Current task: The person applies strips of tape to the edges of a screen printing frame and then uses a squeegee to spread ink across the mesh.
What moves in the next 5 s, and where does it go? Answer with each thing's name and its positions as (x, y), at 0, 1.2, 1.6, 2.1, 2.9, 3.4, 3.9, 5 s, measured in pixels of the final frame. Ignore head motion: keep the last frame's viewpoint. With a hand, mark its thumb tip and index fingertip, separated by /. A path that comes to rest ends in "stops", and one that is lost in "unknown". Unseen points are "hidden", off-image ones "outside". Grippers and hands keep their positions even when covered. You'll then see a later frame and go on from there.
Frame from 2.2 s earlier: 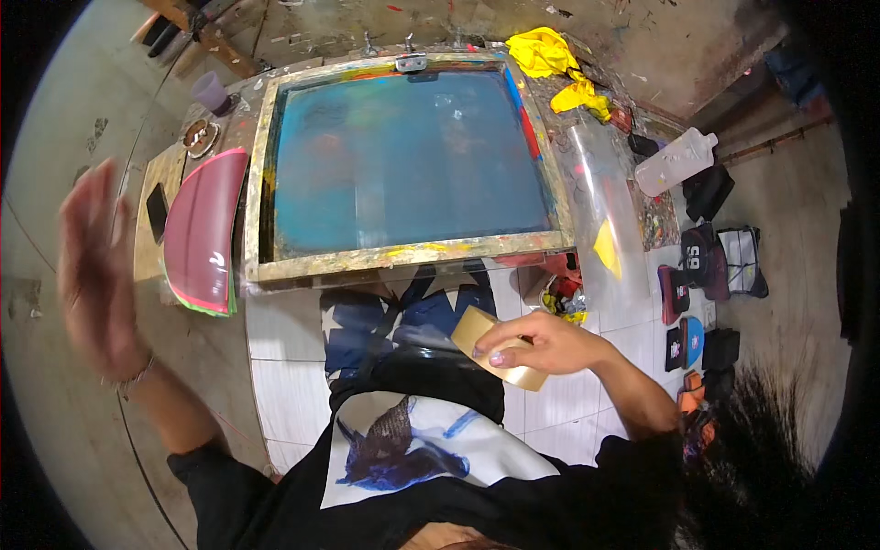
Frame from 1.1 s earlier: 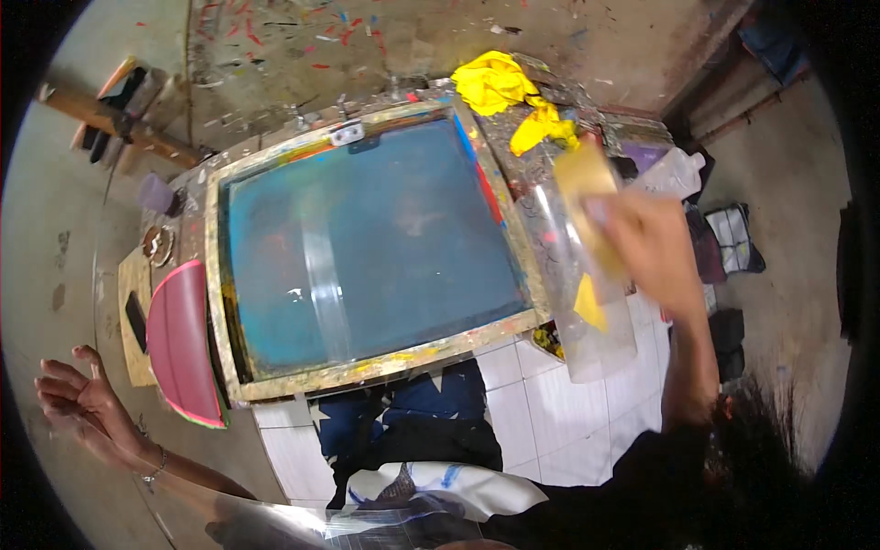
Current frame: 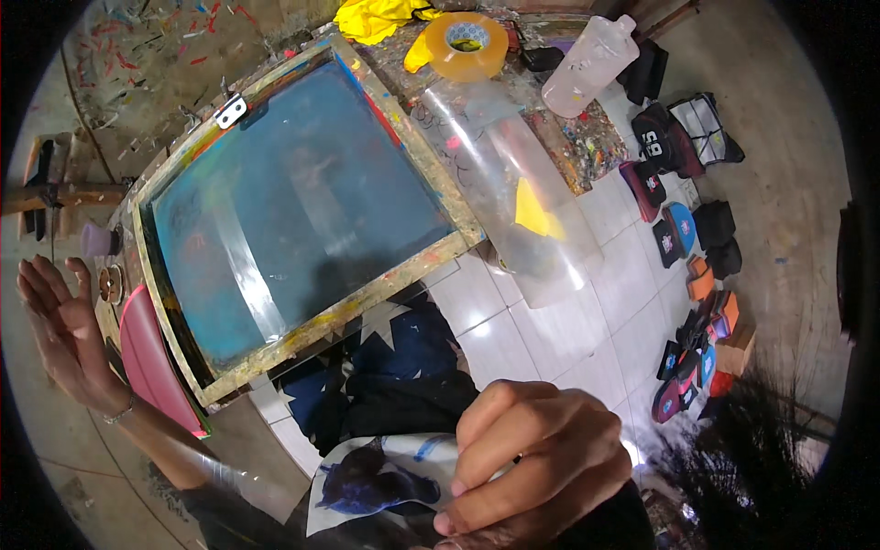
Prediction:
roll of clear yellowish packing tape: (466, 47) (466, 47) (466, 47) (466, 47) (466, 47) (466, 47) (466, 47) (429, 10)
strip of clear tape: (234, 478) (347, 207) (348, 206) (354, 206) (344, 213) (337, 223) (323, 203) (323, 203)
left hand: (31, 319)/(24, 279) (304, 117)/(298, 113) (306, 118)/(299, 112) (306, 126)/(273, 104) (343, 194)/(295, 138) (351, 226)/(309, 165) (393, 325)/(388, 279) (354, 353)/(330, 310)
right hand: (463, 525)/(440, 533) (403, 362)/(388, 298) (407, 354)/(394, 295) (410, 349)/(391, 297) (411, 359)/(385, 296) (408, 368)/(380, 303) (451, 269)/(435, 228) outside

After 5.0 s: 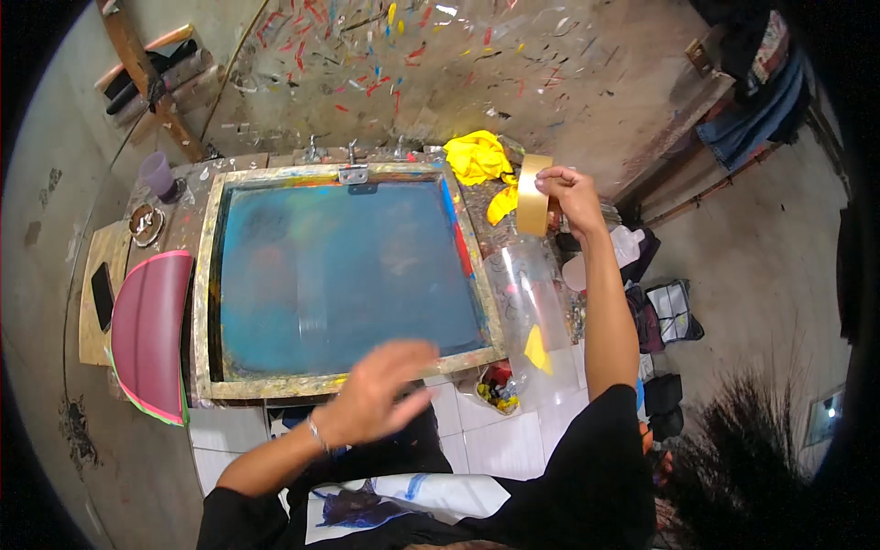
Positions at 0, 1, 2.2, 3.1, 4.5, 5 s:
roll of clear yellowish packing tape: (535, 194) (387, 457) (482, 440) (519, 220) stops
strip of clear tape: hidden hidden hidden (244, 509) (308, 311) (305, 306)
left hand: (431, 396)/(434, 360) (192, 249)/(220, 233) unknown
right hand: (538, 183)/(538, 180) (395, 479)/(387, 416) (472, 471)/(462, 455) (505, 218)/(509, 183) (313, 477)/(307, 401) (315, 475)/(310, 400)

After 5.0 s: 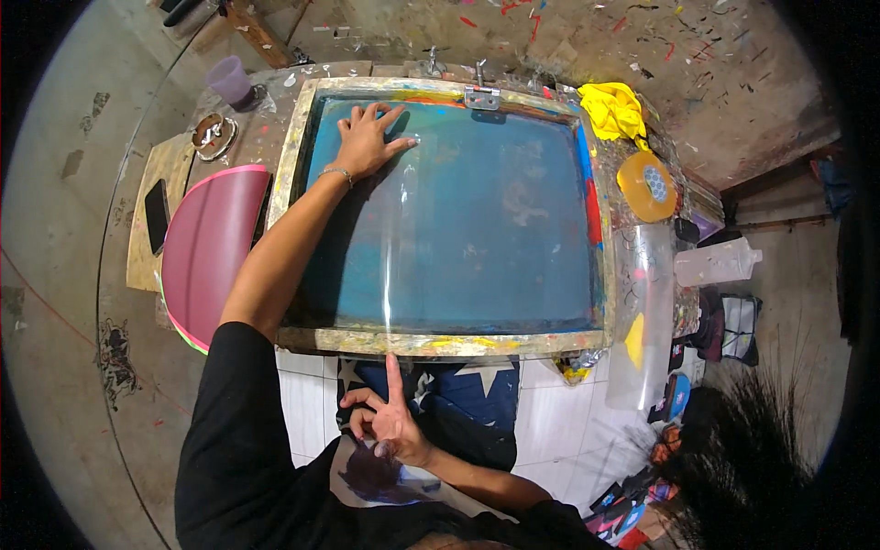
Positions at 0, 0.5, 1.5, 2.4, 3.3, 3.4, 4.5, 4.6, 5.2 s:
roll of clear yellowish packing tape: (648, 186) (648, 186) (648, 186) (648, 186) (637, 186) (634, 185) (479, 457) (478, 454) (472, 448)
left hand: (412, 142)/(405, 111) (404, 223)/(380, 146) (385, 370)/(401, 344) (403, 391)/(416, 357) (349, 344)/(352, 322) (342, 339)/(345, 317) (493, 434)/(506, 416) (490, 432)/(502, 416) (318, 399)/(366, 364)
right hand: (387, 451)/(390, 353) (390, 446)/(387, 350) (381, 457)/(357, 394) (445, 415)/(436, 386) (622, 166)/(627, 149) (618, 164)/(621, 147) (479, 465)/(494, 414) (472, 470)/(495, 412) (474, 474)/(452, 429)

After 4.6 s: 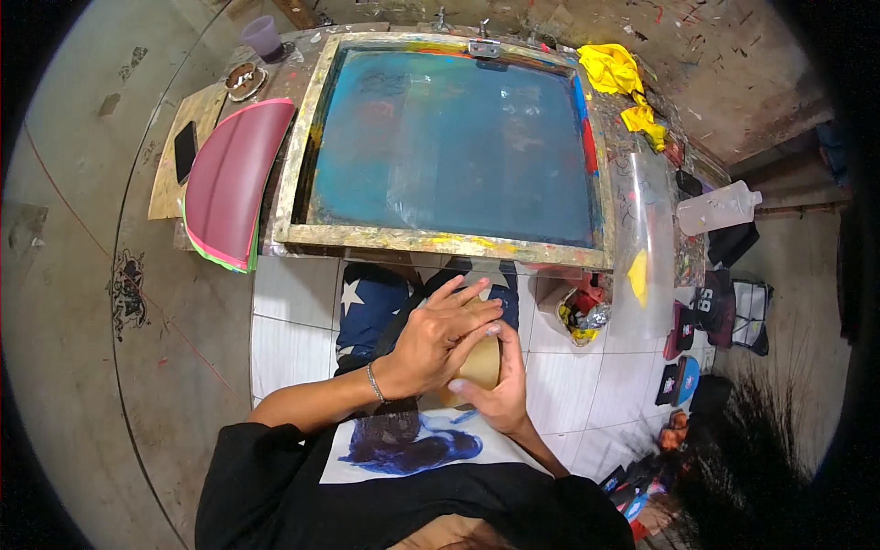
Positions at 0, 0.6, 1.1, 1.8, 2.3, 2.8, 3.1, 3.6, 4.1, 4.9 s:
roll of clear yellowish packing tape: (476, 364) (472, 361) (545, 345) (594, 276) (665, 143) (647, 131) stops
strip of clear tape: hidden hidden hidden (295, 441) (342, 404) (312, 455) (293, 445) (287, 426) (285, 439) (278, 444)
left hand: (488, 330)/(500, 312) (315, 206)/(363, 188) (100, 413)/(88, 400) (91, 345)/(81, 342) (159, 230)/(154, 252) (142, 249)/(134, 274) (141, 251)/(131, 280) (137, 296)/(128, 309) (134, 326)/(127, 337) (130, 354)/(121, 358)
right hand: (467, 372)/(494, 314) (470, 381)/(449, 333) (499, 438)/(470, 408) (593, 350)/(575, 317) (638, 120)/(641, 117) (663, 134)/(659, 106) (563, 257)/(540, 230) (395, 261)/(402, 239) (398, 268)/(401, 239) (393, 302)/(397, 243)

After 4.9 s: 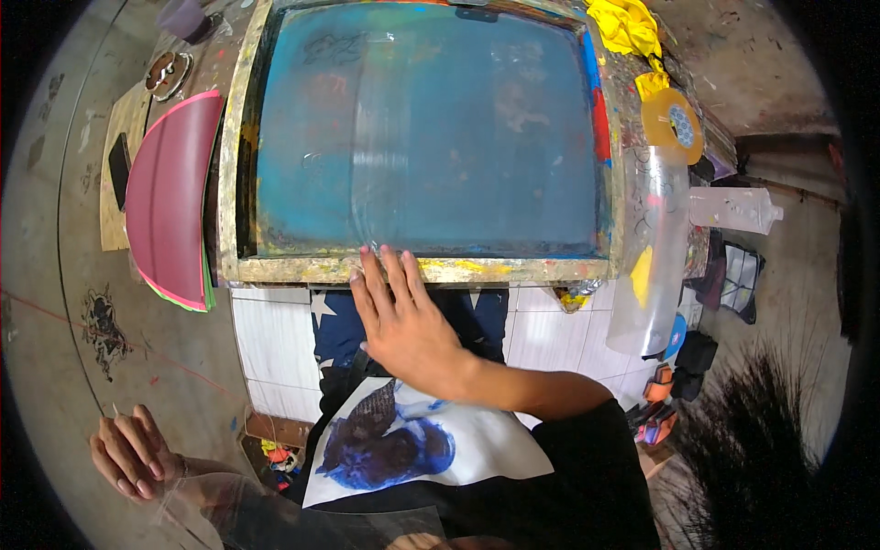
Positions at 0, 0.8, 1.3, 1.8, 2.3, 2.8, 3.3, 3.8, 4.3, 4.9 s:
strip of clear tape: (289, 522) (296, 528) (327, 523) (440, 233) (437, 225) (437, 239) (436, 245) (451, 245) (447, 245) (438, 245)
left hand: (138, 494)/(131, 492) (106, 463)/(118, 478) (84, 431)/(98, 438) (334, 220)/(337, 217) (339, 221)/(340, 208) (347, 242)/(355, 245) (345, 247)/(359, 240) (391, 245)/(410, 240) (398, 261)/(399, 251) (440, 293)/(416, 253)
right hand: (368, 332)/(362, 270) (464, 431)/(457, 382) (536, 521)/(547, 530) (533, 230)/(539, 215) (532, 227)/(550, 225) (521, 242)/(517, 237) (518, 248)/(514, 250) (511, 236)/(503, 232) (507, 242)/(505, 242) (451, 271)/(449, 244)

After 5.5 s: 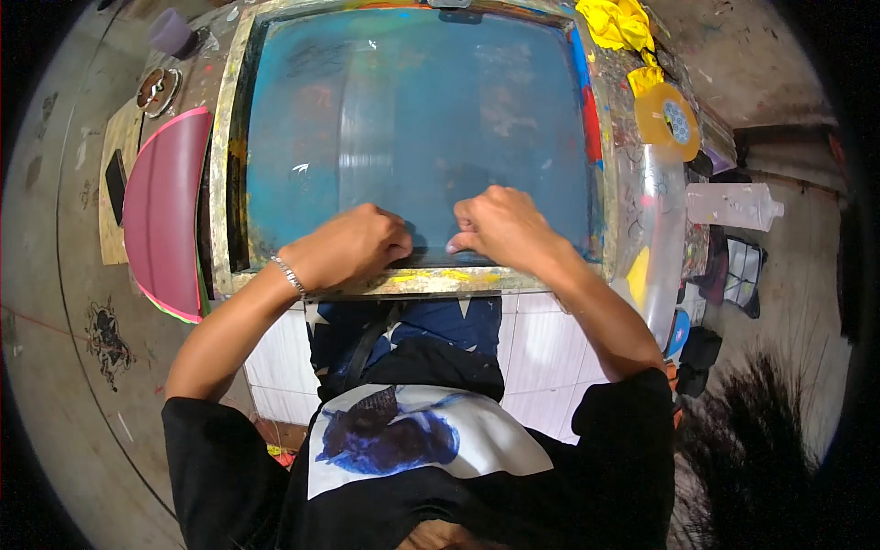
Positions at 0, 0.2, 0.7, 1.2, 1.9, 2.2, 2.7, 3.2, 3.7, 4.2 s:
roll of clear yellowish packing tape: (668, 122) (668, 122) (668, 122) (668, 122) (673, 133) (719, 123) (474, 374) (416, 356) (401, 375) (483, 410)
left hand: (398, 257)/(400, 254) (375, 248)/(366, 247) (376, 307)/(392, 263) (351, 364)/(351, 323) (375, 383)/(377, 367) (422, 376)/(425, 342) (481, 408)/(495, 380) (251, 388)/(270, 333) (65, 408)/(67, 365) unknown
right hand: (457, 246)/(475, 231) (469, 248)/(490, 232) (443, 294)/(445, 256) (599, 223)/(600, 197) (636, 85)/(637, 89) (736, 110)/(731, 101) (495, 393)/(485, 381) (419, 398)/(417, 320) (395, 419)/(355, 353) (447, 499)/(423, 472)

